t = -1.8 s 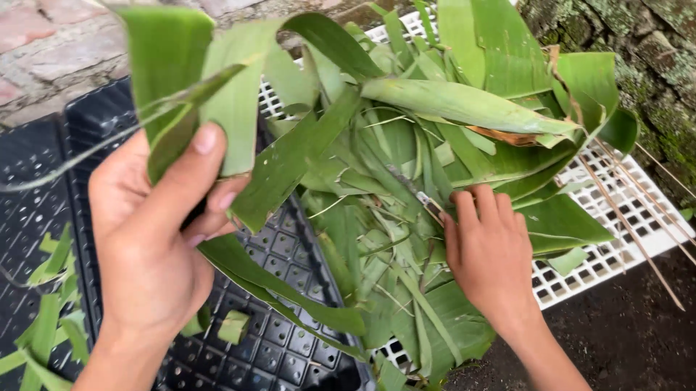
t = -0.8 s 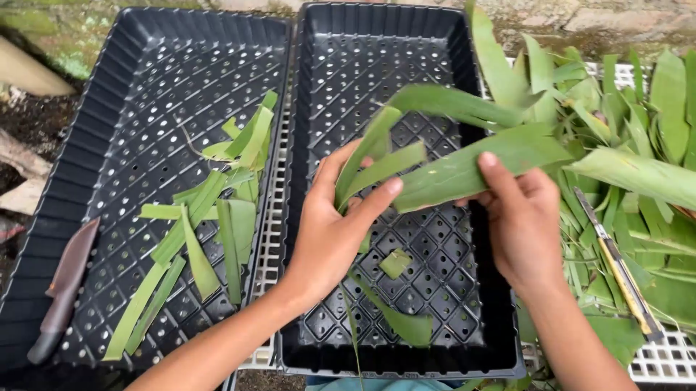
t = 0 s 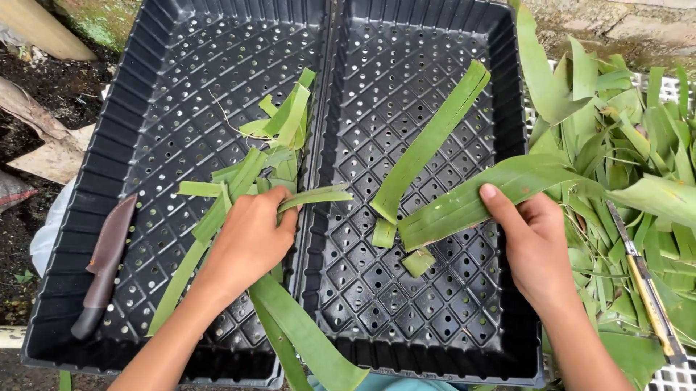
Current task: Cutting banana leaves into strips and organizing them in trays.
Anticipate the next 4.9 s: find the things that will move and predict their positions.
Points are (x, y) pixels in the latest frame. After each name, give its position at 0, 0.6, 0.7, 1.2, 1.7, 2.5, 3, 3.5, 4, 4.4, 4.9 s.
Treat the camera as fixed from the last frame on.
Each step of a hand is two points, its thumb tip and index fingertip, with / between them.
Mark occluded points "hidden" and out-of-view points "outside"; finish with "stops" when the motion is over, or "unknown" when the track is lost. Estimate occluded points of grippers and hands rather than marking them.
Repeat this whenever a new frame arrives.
bundle of banana leaf strips: (277, 234) (349, 176) (365, 184) (376, 186) (390, 174) (443, 160) (419, 183) (390, 144) (419, 172) (449, 207) (463, 209)
wide banana leaf piece: (484, 195) (603, 276) (579, 258) (532, 205) (540, 184) (549, 260) (497, 309) (587, 68) outside (493, 185) (540, 169)
left hand: (289, 213)/(296, 214) (374, 174)/(385, 206) (400, 167)/(410, 214) (400, 149)/(406, 195) (403, 145)/(415, 179) (457, 134)/(471, 147) (486, 176)/(490, 170) (421, 66)/(446, 77) (418, 33)/(467, 86) (467, 89)/(503, 84) (521, 145)/(528, 95)
right hand: (488, 190)/(476, 198) (637, 255)/(599, 248) (592, 246)/(552, 240) (532, 205)/(534, 202) (549, 196)/(544, 188) (482, 328)/(481, 345) (472, 130)/(453, 133) (625, 68)/(609, 118) outside (525, 159)/(491, 112) (587, 135)/(582, 127)

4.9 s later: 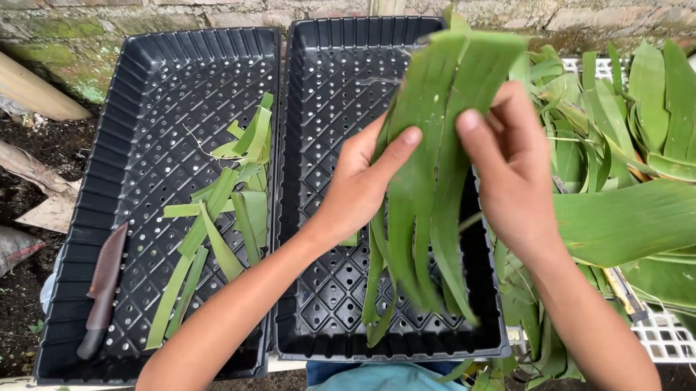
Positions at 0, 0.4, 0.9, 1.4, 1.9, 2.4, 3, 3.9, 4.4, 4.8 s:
bundle of banana leaf strips: (386, 195) (364, 180) (377, 205) (377, 190) (388, 187) (320, 181) (255, 142) (400, 179) (372, 172) (371, 195)
wide banana leaf piece: (440, 152) (511, 123) (439, 179) (436, 184) (434, 185) (527, 182) (607, 176) (456, 158) (471, 162) (549, 147)
small curled leaf scrap: (381, 250) (381, 250) (381, 250) (381, 250) (381, 250) (381, 250) (381, 250) (381, 250) (381, 250) (338, 276)
left hand: (417, 134)/(427, 93) (391, 119)/(400, 129) (361, 131)/(403, 144) (406, 163)/(409, 169) (410, 166)/(413, 179) (331, 131)/(336, 140) (234, 105)/(234, 129) (397, 131)/(420, 140) (369, 124)/(387, 134) (386, 157)/(392, 184)
right hand: (464, 118)/(463, 113) (505, 85)/(504, 93) (413, 179)/(413, 178) (411, 172)/(414, 180) (426, 187)/(431, 196) (513, 140)/(512, 127) (652, 101)/(642, 93) (413, 148)/(434, 185) (450, 137)/(445, 162) (496, 79)/(492, 107)

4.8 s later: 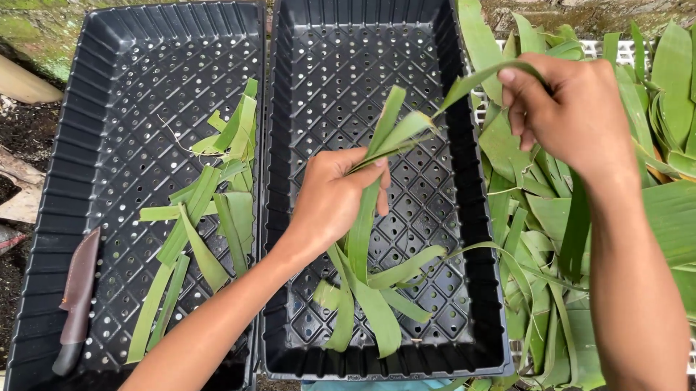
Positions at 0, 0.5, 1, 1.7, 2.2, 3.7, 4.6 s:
bundle of banana leaf strips: (364, 206) (363, 186) (394, 183) (383, 167) (355, 159) (452, 191) (387, 162)
wide banana leaf piece: (565, 152) (472, 156) hidden hidden hidden hidden hidden
narrow curved banana leaf strip: hidden hidden hidden hidden hidden (470, 345) (499, 312)
small curled leaf scrap: (327, 294) (301, 305) stops
left hand: (382, 163)/(388, 195) (367, 134)/(382, 161) (383, 139)/(403, 125) (372, 119)/(396, 118) (293, 60)/(331, 57) (470, 165)/(472, 156) (404, 116)/(406, 123)
right hand: (509, 71)/(502, 104) (461, 124)/(430, 186) (411, 141)/(429, 202) (401, 160)/(425, 186) (429, 229)/(455, 256) (469, 192)/(479, 196) (654, 157)/(662, 170)

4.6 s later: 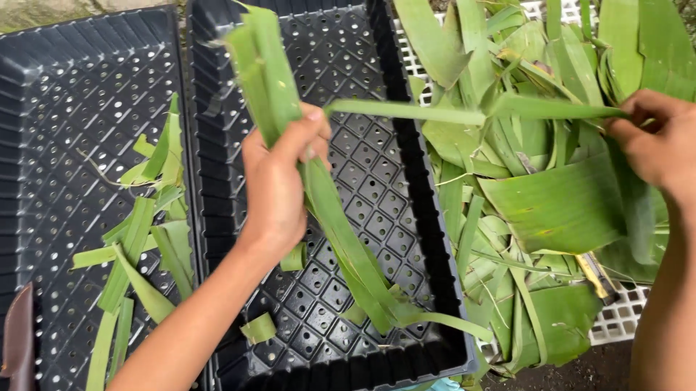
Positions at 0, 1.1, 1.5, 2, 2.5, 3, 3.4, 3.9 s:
bundle of banana leaf strips: (310, 174) (474, 145) (382, 182) (303, 205) (302, 223) (302, 213) (299, 223) (298, 231)
narrow curved banana leaf strip: (444, 320) (486, 341) (506, 351) (410, 376) (418, 349) (421, 343) (424, 337) (414, 348)
left hand: (320, 120)/(324, 127) (503, 81)/(509, 115) (370, 97)/(404, 95) (286, 147)/(313, 158) (273, 163)/(311, 160) (238, 148)/(297, 133) (229, 142)/(306, 140) (216, 152)/(303, 165)
right hand: (608, 117)/(616, 130) (647, 162)/(621, 177) (444, 232)/(435, 257) (332, 242)/(362, 265) (304, 207)/(322, 228) (324, 216)/(335, 234) (317, 219)/(335, 236) (311, 219)/(319, 214)

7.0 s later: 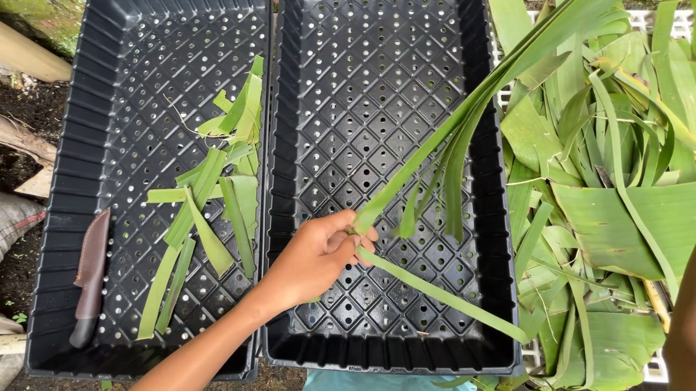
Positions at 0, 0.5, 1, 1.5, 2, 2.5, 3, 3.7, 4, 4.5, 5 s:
bundle of banana leaf strips: (478, 98) (507, 94) (538, 90) (523, 137) (558, 126) (523, 143) (458, 178) (363, 223) (361, 221) (357, 209) (364, 227)
narrow curved banana leaf strip: (440, 293) (451, 367) (463, 352) stops
left hand: (353, 239)/(376, 237) (389, 293)/(403, 291) (518, 150)/(517, 74) (487, 158)/(487, 171) (512, 181)/(489, 164) (454, 208)/(433, 200) (377, 231)/(378, 226) (357, 199)/(367, 203) (360, 206)/(373, 211) (361, 216)/(369, 210) (366, 234)/(371, 237)

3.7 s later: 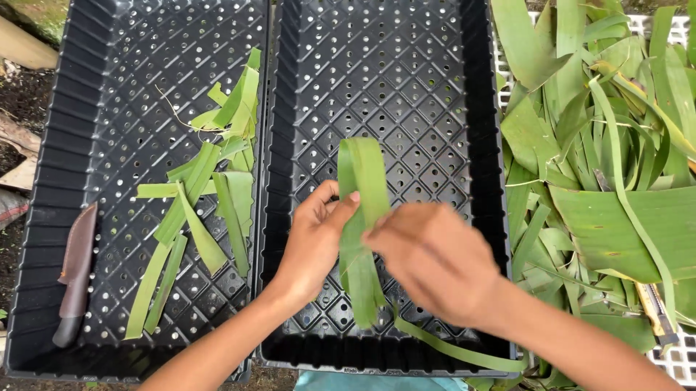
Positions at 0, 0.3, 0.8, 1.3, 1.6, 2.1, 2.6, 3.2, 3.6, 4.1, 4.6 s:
bundle of banana leaf strips: (361, 223) (359, 220) (355, 208) (362, 226) (355, 233) (363, 234) (367, 235) (366, 245) (368, 234) (363, 235) (356, 234)
left hand: (355, 197)/(365, 202) (358, 205)/(372, 211) (359, 215)/(368, 209) (363, 234)/(368, 237) (357, 233)/(358, 190) (362, 238)/(376, 226) (361, 241)/(368, 242) (353, 255)/(359, 259) (355, 247)/(342, 253) (354, 244)/(359, 220) (351, 242)/(358, 230)
right hand: (384, 241)/(371, 234) (362, 246)/(353, 246) (362, 252)/(351, 247) (371, 177)/(348, 161) (385, 188)/(355, 156) (387, 169)/(369, 163) (406, 170)/(384, 154) (413, 214)/(390, 189) (403, 176)/(393, 164) (400, 172)/(379, 154) (404, 170)/(371, 154)

